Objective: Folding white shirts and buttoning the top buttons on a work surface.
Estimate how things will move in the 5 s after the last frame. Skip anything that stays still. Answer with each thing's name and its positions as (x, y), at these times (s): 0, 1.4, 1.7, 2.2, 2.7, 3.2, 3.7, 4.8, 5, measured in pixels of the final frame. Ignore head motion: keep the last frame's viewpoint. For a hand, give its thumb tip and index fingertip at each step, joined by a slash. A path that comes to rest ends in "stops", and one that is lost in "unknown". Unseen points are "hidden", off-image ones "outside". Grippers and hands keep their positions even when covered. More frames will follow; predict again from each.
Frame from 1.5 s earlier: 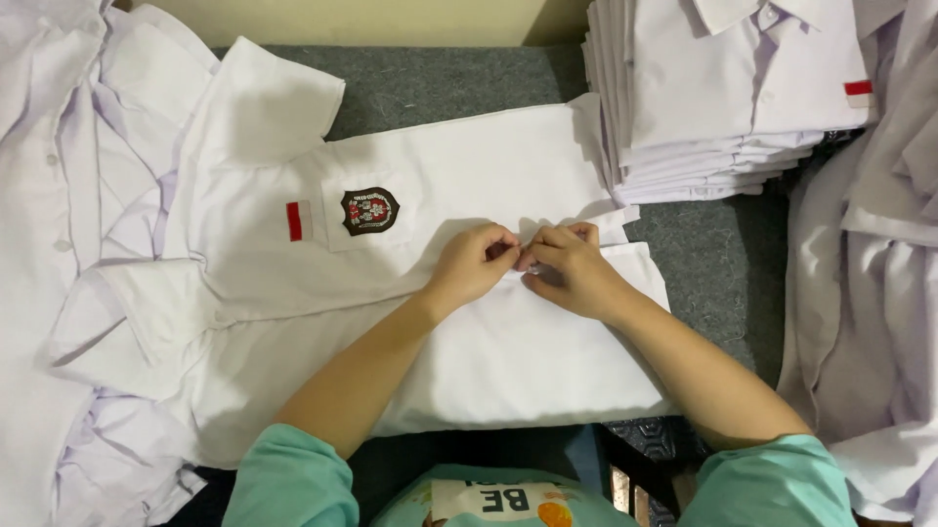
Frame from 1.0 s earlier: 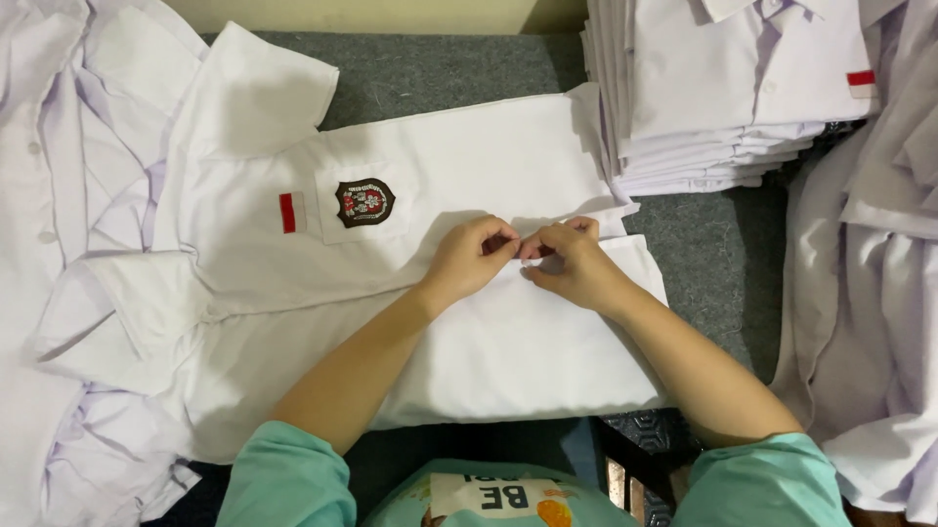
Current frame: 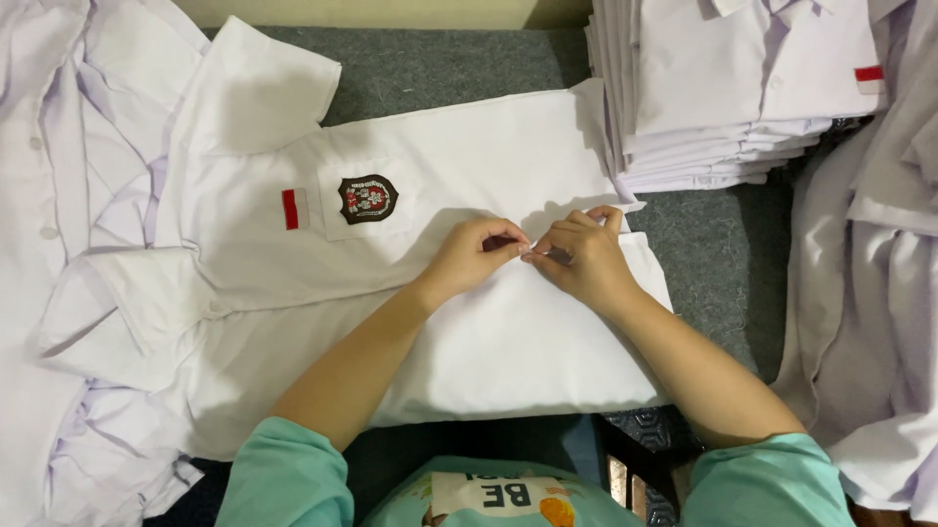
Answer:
left hand: (524, 248)/(529, 241) (521, 258)/(523, 249) (528, 256)/(531, 251) (528, 257)/(535, 256) (529, 264)/(543, 254) (526, 265)/(543, 257) (537, 276)/(559, 244) (552, 304)/(566, 262) (538, 280)/(545, 266)
right hand: (531, 258)/(542, 257) (544, 253)/(547, 242) (622, 243)/(621, 236) (636, 241)/(640, 239) (633, 243)/(646, 235) (631, 253)/(642, 237) (630, 243)/(638, 221) (650, 234)/(666, 216) (541, 263)/(548, 225)

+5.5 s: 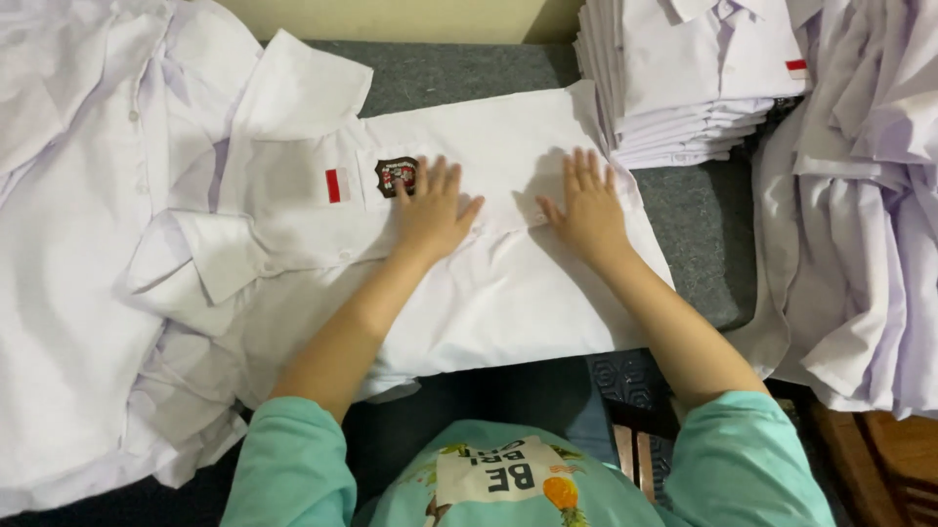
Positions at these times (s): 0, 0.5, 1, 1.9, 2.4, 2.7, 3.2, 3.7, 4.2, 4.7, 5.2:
white short-sleeved shirt with pocket crest: (422, 244) (422, 245) (424, 244) (424, 244) (424, 241) (424, 244) (425, 247) (426, 242) (426, 247) (424, 242) (431, 305)
left hand: (483, 196)/(458, 168) (335, 158)/(296, 137) (334, 163)/(291, 145) (317, 160)/(294, 134) (412, 303)/(413, 264) (327, 307)/(316, 273) (358, 318)/(318, 286) (314, 310)/(275, 292) (314, 391)/(242, 385) (256, 343)/(261, 367) (207, 342)/(200, 361)
right hand: (540, 198)/(568, 160) (519, 125)/(532, 100) (534, 123)/(558, 96) (539, 130)/(553, 102) (496, 297)/(489, 257) (598, 262)/(604, 230) (494, 322)/(492, 280) (624, 258)/(643, 231) (631, 211)/(656, 211) (623, 197)/(632, 219) (644, 249)/(658, 223)

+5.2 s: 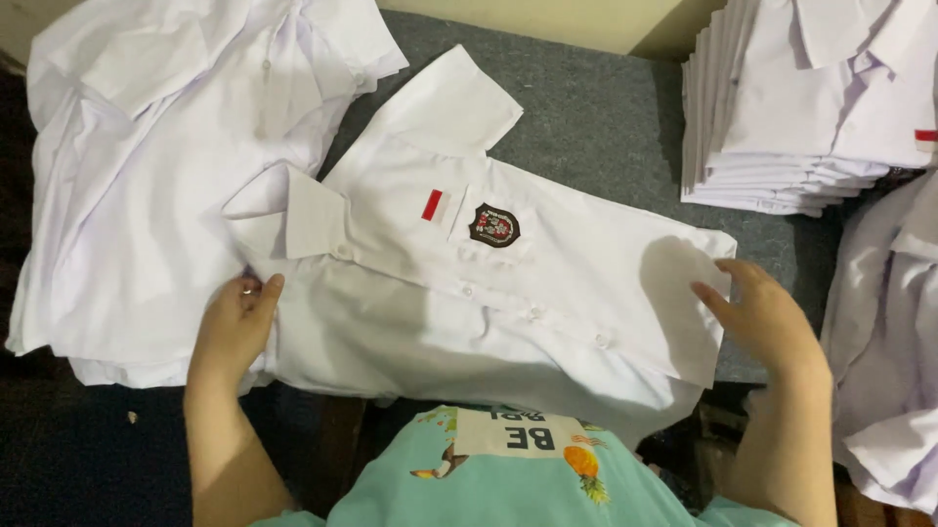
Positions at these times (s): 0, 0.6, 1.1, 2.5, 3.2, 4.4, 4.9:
white short-sleeved shirt with pocket crest: (478, 293) (507, 277) (528, 252) (483, 315) (527, 325) stops
left hand: (278, 280)/(267, 294) (345, 161)/(330, 162) (439, 143)/(422, 139) (346, 274)/(317, 258) (323, 271)/(293, 204) (472, 164)/(453, 174) (499, 148)/(492, 133)
right hand: (697, 288)/(717, 265) (724, 297)/(734, 287) (702, 317)/(707, 326) (667, 263)/(679, 275) (757, 287)/(787, 284) (644, 196)/(649, 184) (617, 146)/(622, 152)

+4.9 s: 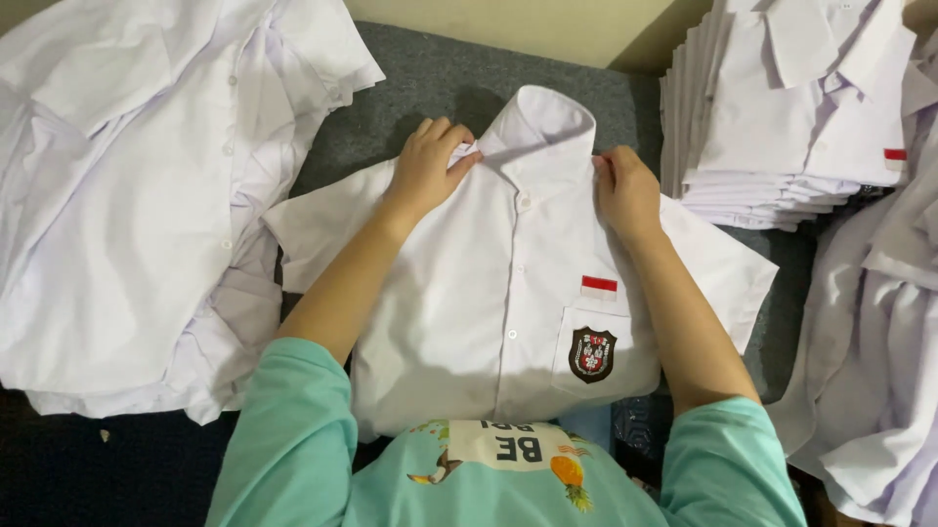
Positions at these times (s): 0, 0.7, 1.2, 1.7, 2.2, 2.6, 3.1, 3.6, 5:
left hand: (477, 161)/(470, 145) (461, 232)/(461, 232) (291, 191)/(298, 168) (331, 239)/(324, 223) (355, 227)/(332, 195) (411, 208)/(400, 173) (346, 193)/(327, 164) (346, 162)/(344, 160) (400, 294)/(383, 258)
right hand: (597, 159)/(602, 165) (457, 206)/(449, 176) (464, 198)/(457, 161) (463, 198)/(458, 162) (463, 198)/(459, 163) (464, 197)/(458, 161) (464, 199)/(459, 163) (465, 199)/(459, 163) (386, 227)/(368, 189)

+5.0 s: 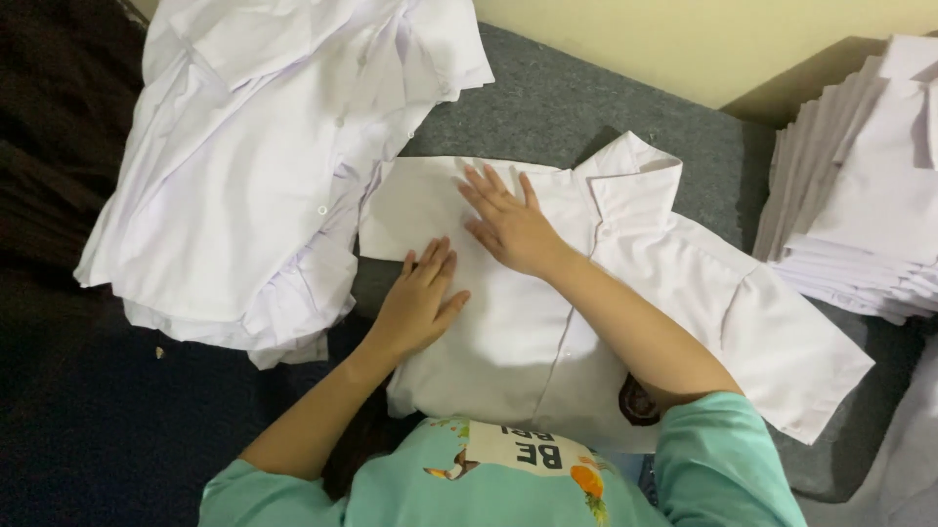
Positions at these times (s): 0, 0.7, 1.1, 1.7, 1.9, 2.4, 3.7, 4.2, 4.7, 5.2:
white short-sleeved shirt with pocket crest: (561, 354) (560, 354) (566, 350) (566, 350) (563, 348) (571, 335) (568, 344) (567, 345) (559, 349) (563, 353)
left hand: (467, 295)/(457, 256) (434, 250)/(445, 234) (459, 275)/(451, 230) (428, 212)/(420, 176) (430, 213)/(418, 172) (568, 247)/(580, 209) (731, 310)/(735, 280) (747, 349)/(761, 291) (721, 349)/(754, 286) (709, 302)/(720, 244)
right hand: (468, 227)/(460, 188) (460, 202)/(462, 160) (470, 200)/(453, 170) (443, 251)/(440, 209) (443, 252)/(439, 210) (599, 263)/(636, 219) (678, 394)/(712, 357) (783, 340)/(798, 320) (740, 321)/(766, 300) (764, 317)/(808, 303)

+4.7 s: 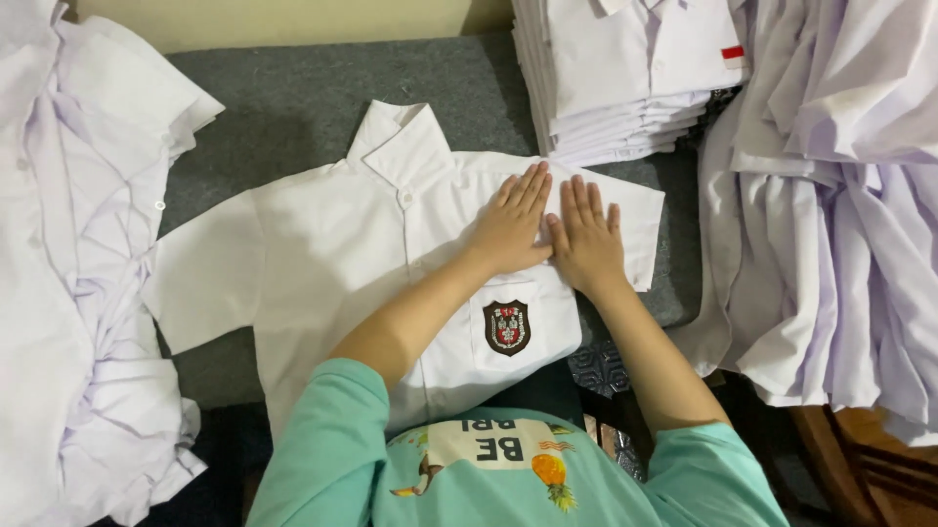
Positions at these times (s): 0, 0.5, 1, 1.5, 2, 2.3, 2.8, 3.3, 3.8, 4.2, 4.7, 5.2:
left hand: (552, 247)/(549, 179) (516, 214)/(496, 160) (434, 202)/(402, 157) (367, 151)/(358, 127) (356, 140)/(353, 122) (380, 146)/(375, 124) (386, 163)/(376, 114) (389, 161)/(379, 124) (389, 186)/(384, 133) (392, 187)/(385, 132) (394, 185)/(388, 137) (392, 184)/(390, 139)
right hand: (547, 217)/(564, 185) (561, 204)/(589, 173) (417, 145)/(422, 104) (414, 166)/(389, 132) (417, 138)/(433, 158) (426, 149)/(411, 123) (397, 156)/(388, 149) (395, 166)/(393, 165) (397, 179)/(390, 173) (398, 182)/(395, 177) (394, 169)/(396, 169) (400, 166)/(395, 165)

